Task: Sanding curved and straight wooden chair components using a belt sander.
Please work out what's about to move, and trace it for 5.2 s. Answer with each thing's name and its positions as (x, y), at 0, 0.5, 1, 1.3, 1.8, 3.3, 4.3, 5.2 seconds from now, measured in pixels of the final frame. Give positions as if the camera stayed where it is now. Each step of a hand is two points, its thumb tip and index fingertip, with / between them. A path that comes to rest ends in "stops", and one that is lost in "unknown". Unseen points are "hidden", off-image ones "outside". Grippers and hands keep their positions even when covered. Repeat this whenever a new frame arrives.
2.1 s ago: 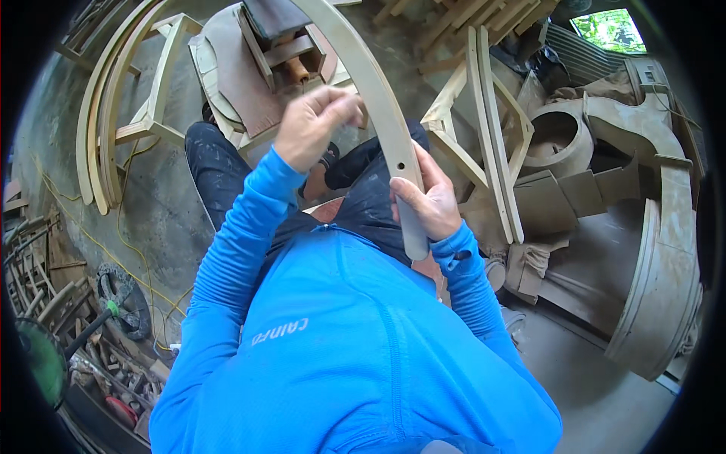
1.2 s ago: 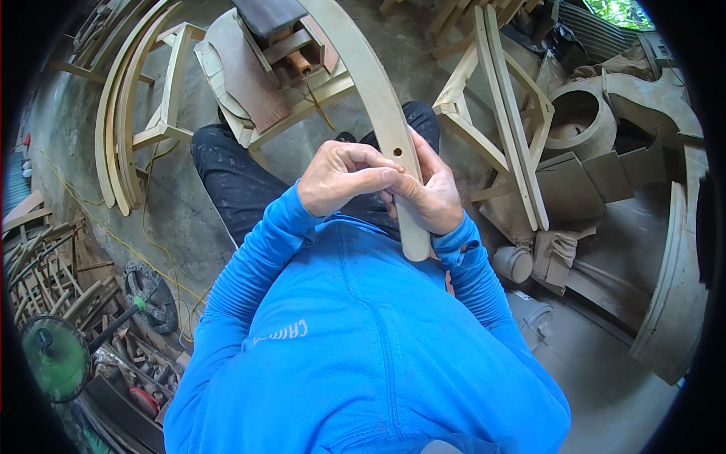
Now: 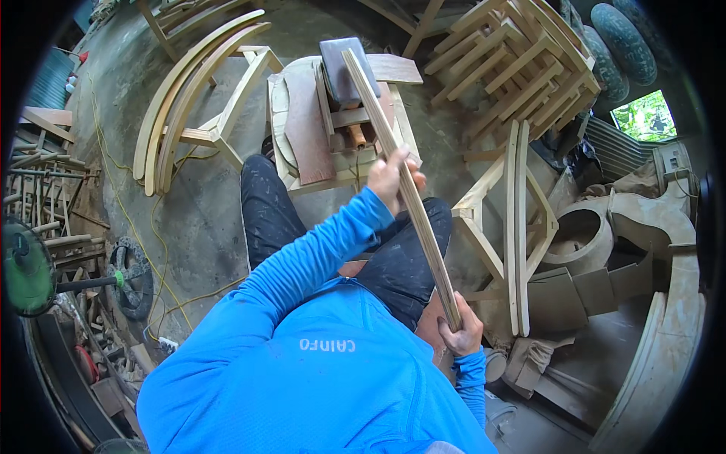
curved wooden chair rail: (406, 187) (381, 205) (365, 144) (363, 151) (367, 190) (366, 159) (325, 61) (341, 77)
left hand: (405, 146)/(410, 164) (363, 112)/(349, 84) (337, 56)/(330, 37) (327, 45)/(320, 28) (347, 102)/(340, 74) (355, 110)/(343, 82) (308, 20)/(313, 9) (333, 34)/(332, 19)
right hand: (443, 318)/(457, 293) (434, 317)/(447, 288) (420, 248)/(430, 208) (430, 252)/(440, 220) (438, 333)/(449, 305) (422, 288)/(433, 251) (368, 120)/(361, 97) (383, 157)/(380, 129)

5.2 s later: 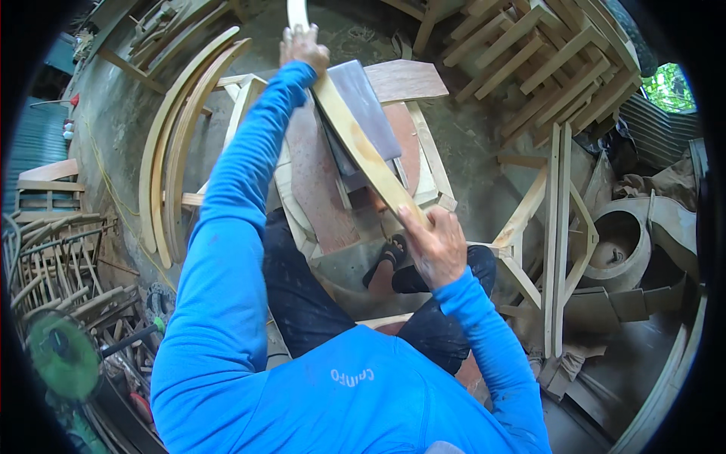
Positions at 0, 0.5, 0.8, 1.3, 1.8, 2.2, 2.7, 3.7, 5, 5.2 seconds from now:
curved wooden chair rail: (340, 117) (384, 201) (363, 147) (325, 77) (311, 48) (324, 74) (346, 98) (304, 68) (390, 247) (375, 188)
left hand: (319, 46)/(312, 24) (404, 196)/(376, 154) (365, 112)/(340, 76) (329, 39)/(306, 15) (307, 11)/outside (327, 37)/(296, 13) (348, 62)/(318, 31) (305, 38)/(279, 17) (350, 135)/(326, 98) (332, 68)/(312, 41)
right hand: (411, 234)/(403, 206) (448, 333)/(443, 321) (417, 271)/(409, 251) (361, 166)/(347, 140) (335, 101)/(325, 83) (368, 149)/(351, 128) (391, 201)/(380, 176) (369, 152)/(344, 127) (492, 364)/(491, 349) (490, 328)/(488, 309)

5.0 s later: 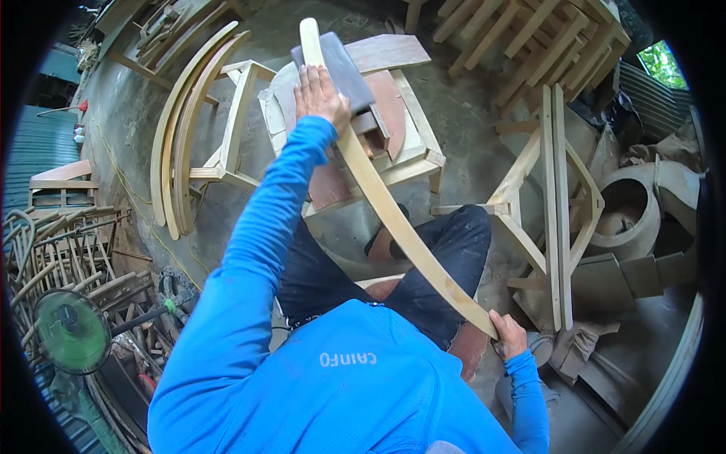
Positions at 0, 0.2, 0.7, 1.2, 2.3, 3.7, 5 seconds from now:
curved wooden chair rail: (377, 193) (360, 138) (318, 101) (417, 175) (350, 73) (414, 120) (448, 221)
left hand: (339, 97)/(317, 67) (324, 44)/(305, 23) (266, 7)/(224, 10) (374, 81)/(332, 64) (305, 14)/(290, 7) (350, 45)/(314, 28) (424, 163)/(388, 124)
right hand: (495, 331)/(491, 312) (489, 287)/(483, 262) (433, 256)/(433, 222) (476, 334)/(490, 320) (396, 171)/(408, 149) (479, 309)/(469, 308) (485, 362)/(473, 366)

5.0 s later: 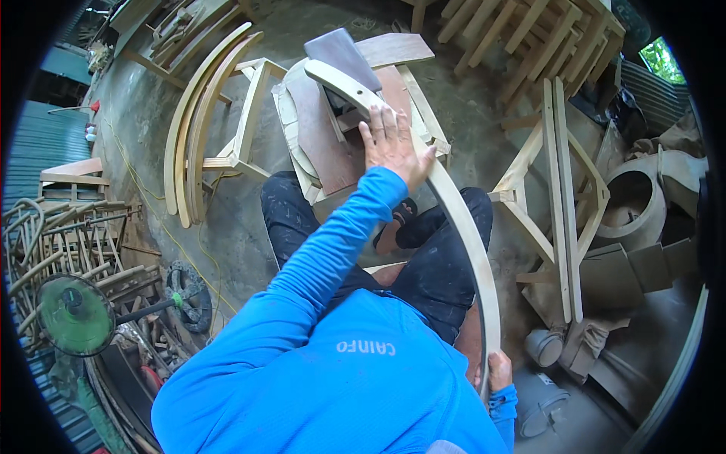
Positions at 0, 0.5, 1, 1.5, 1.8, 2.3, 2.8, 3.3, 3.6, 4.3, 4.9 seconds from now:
curved wooden chair rail: (454, 202) (404, 124) (368, 87) (443, 189) (553, 175) (389, 164) (404, 237) (377, 176) (373, 164) (392, 190) (387, 201)
left hand: (430, 147)/(395, 111) (365, 59)/(334, 38) (320, 29)/(294, 16) (408, 156)/(398, 102) (460, 175)/(467, 143) (348, 10)/(339, 18) (360, 108)/(342, 85) (334, 57)/(319, 38) unknown
right hand: (495, 351)/(482, 356) (459, 259)/(450, 274) (418, 185)/(415, 204) (486, 340)/(497, 333) (639, 338)/(663, 352) (466, 311)/(481, 292) (485, 369)/(495, 355) (480, 331)/(487, 312) (452, 282)/(465, 249) (465, 308)/(475, 275) (465, 323)/(476, 290)

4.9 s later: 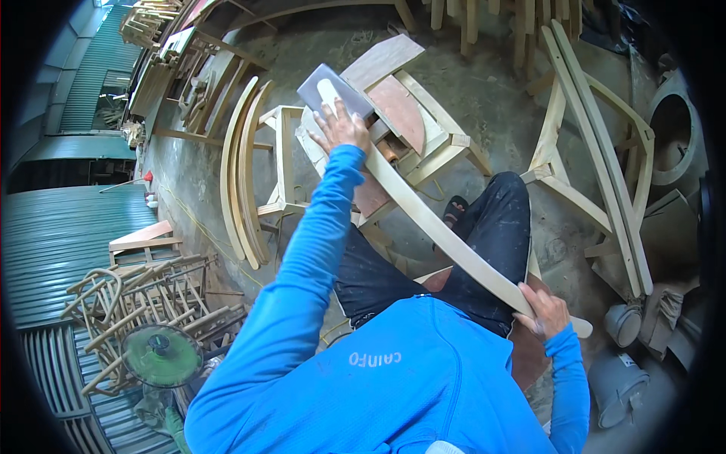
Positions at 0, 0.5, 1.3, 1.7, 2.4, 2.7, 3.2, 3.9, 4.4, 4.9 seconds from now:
curved wooden chair rail: (417, 211) (382, 166) (348, 101) (378, 169) (406, 206) (376, 167) (359, 123) (377, 159) (340, 115) (340, 79)
right hand: (519, 318)/(522, 284) (495, 271)/(480, 240) (378, 139)/(365, 113) (468, 256)/(448, 222) (518, 308)/(506, 281) (482, 269)/(465, 233) (409, 179)/(393, 143) (477, 269)/(468, 239) (410, 190)/(392, 166) (376, 136)/(357, 115)

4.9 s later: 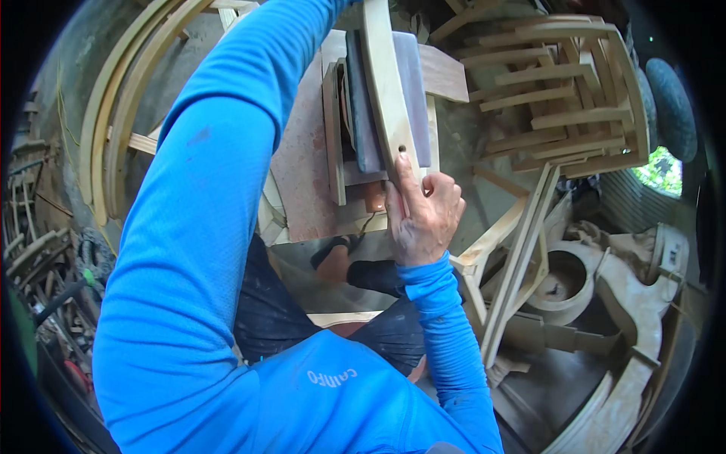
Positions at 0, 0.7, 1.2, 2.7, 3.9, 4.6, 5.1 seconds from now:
curved wooden chair rail: (380, 57) (366, 13) (388, 134) (371, 68) (370, 46) (409, 223) (396, 64)
left hand: outside outside (394, 91)/(378, 43) outside (375, 2)/outside (430, 238)/(426, 175) (438, 111)/(419, 65)
right hand: (394, 189)/(402, 156) (378, 108)/(380, 73) (414, 273)/(421, 250) (399, 241)/(414, 211) (397, 177)/(398, 144) (428, 346)/(445, 329) (416, 152)/(430, 115)

